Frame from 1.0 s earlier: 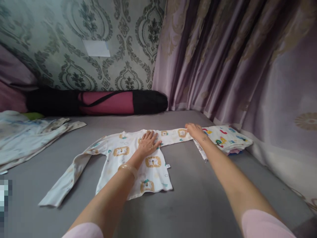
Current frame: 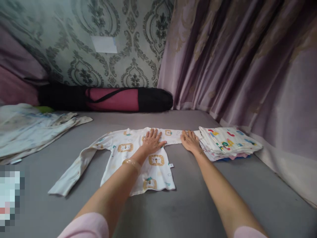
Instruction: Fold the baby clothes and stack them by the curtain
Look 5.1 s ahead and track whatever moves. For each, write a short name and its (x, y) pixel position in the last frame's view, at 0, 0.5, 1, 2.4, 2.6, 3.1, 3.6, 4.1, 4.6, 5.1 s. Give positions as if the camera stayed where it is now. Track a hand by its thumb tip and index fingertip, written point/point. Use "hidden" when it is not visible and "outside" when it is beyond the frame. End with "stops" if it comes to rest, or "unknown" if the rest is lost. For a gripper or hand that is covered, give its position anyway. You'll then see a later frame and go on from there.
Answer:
left hand: (166, 142)/(162, 133) (107, 148)/(112, 143) (73, 176)/(67, 179) (63, 141)/(62, 138) (83, 155)/(79, 161) (106, 186)/(98, 196) (101, 185)/(96, 183) (98, 186)/(95, 187) (98, 177)/(92, 184) (110, 149)/(106, 154)
right hand: (183, 136)/(184, 131) (182, 136)/(183, 133) (134, 135)/(131, 132) (110, 136)/(112, 129) (136, 142)/(133, 138) (168, 174)/(174, 179) (171, 174)/(170, 172) (173, 176)/(167, 171) (174, 179)/(167, 174) (122, 158)/(117, 156)

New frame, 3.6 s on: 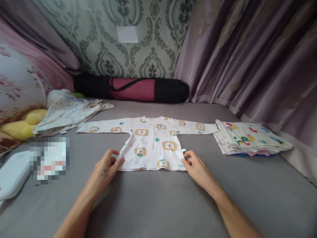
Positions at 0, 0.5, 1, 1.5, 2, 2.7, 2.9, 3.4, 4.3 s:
left hand: (124, 158)/(119, 157) (121, 159)/(118, 160) (121, 152)/(116, 157) (129, 132)/(125, 136) (126, 130)/(125, 130) (127, 130)/(125, 132) (128, 130)/(126, 132) (142, 133)/(140, 134) (182, 148)/(178, 137)
right hand: (184, 160)/(183, 158) (186, 161)/(179, 157) (187, 164)/(180, 159) (140, 139)/(135, 138) (131, 141)/(135, 131) (128, 145)/(132, 133) (123, 154)/(129, 140) (173, 138)/(169, 138) (188, 132)/(182, 130)

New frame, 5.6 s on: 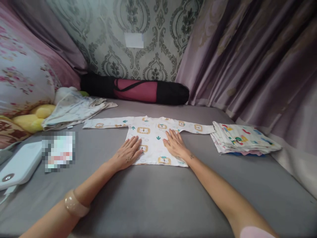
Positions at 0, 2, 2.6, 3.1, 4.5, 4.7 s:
left hand: (142, 150)/(141, 141) (178, 128)/(177, 123) (182, 133)/(178, 122) (182, 135)/(178, 123) (143, 113)/(150, 118) (145, 114)/(149, 118)

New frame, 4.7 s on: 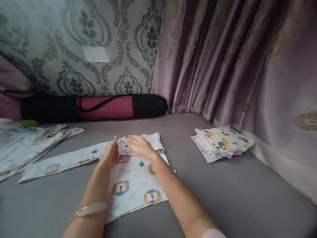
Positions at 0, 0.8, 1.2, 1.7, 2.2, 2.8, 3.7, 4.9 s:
white lion-print baby shirt: (137, 171) (139, 170) (137, 169) (136, 169) (136, 169) (136, 169) (136, 169) (132, 167)
left hand: (120, 138)/(126, 141) (119, 143)/(117, 139) (119, 148)/(116, 135) (117, 150)/(116, 136) (128, 145)/(128, 139) (133, 147)/(125, 141) (130, 147)/(122, 144) (44, 160)/(25, 168)

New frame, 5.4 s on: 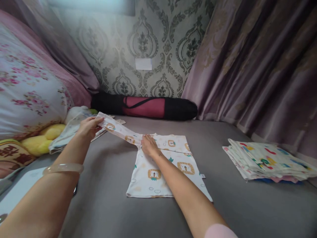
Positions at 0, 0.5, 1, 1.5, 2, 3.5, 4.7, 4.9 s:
left hand: (104, 118)/(102, 119) (116, 106)/(119, 110) (148, 130)/(148, 128) (145, 144)/(145, 142) unknown
right hand: (142, 141)/(142, 137) (138, 142)/(141, 135) (186, 134)/(176, 136) (179, 142)/(178, 138) (182, 141)/(184, 134) (158, 144)/(159, 137) (181, 141)/(177, 138) (178, 141)/(178, 135)

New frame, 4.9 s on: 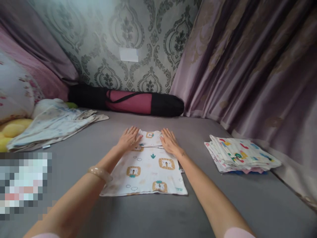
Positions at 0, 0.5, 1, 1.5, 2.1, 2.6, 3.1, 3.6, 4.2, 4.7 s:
white lion-print baby shirt: (148, 160) (148, 160) (148, 160) (148, 160) (148, 160) (148, 157) (148, 160) (148, 184) (148, 153) (148, 154)
left hand: (139, 136)/(137, 129) (138, 138)/(136, 132) (126, 153)/(129, 143) (112, 178)/(117, 170) (109, 197)/(116, 192) (109, 183)/(113, 179) (104, 189)/(117, 182) (87, 224)/(108, 211) (127, 139)/(125, 142) (122, 164)/(117, 163)
right hand: (162, 137)/(162, 131) (160, 140)/(161, 133) (172, 164)/(170, 150) (188, 196)/(180, 190) (187, 192)/(177, 190) (184, 188)/(175, 184) (188, 188)/(175, 186) (203, 220)/(187, 216) (174, 141)/(173, 140) (178, 161)/(178, 157)

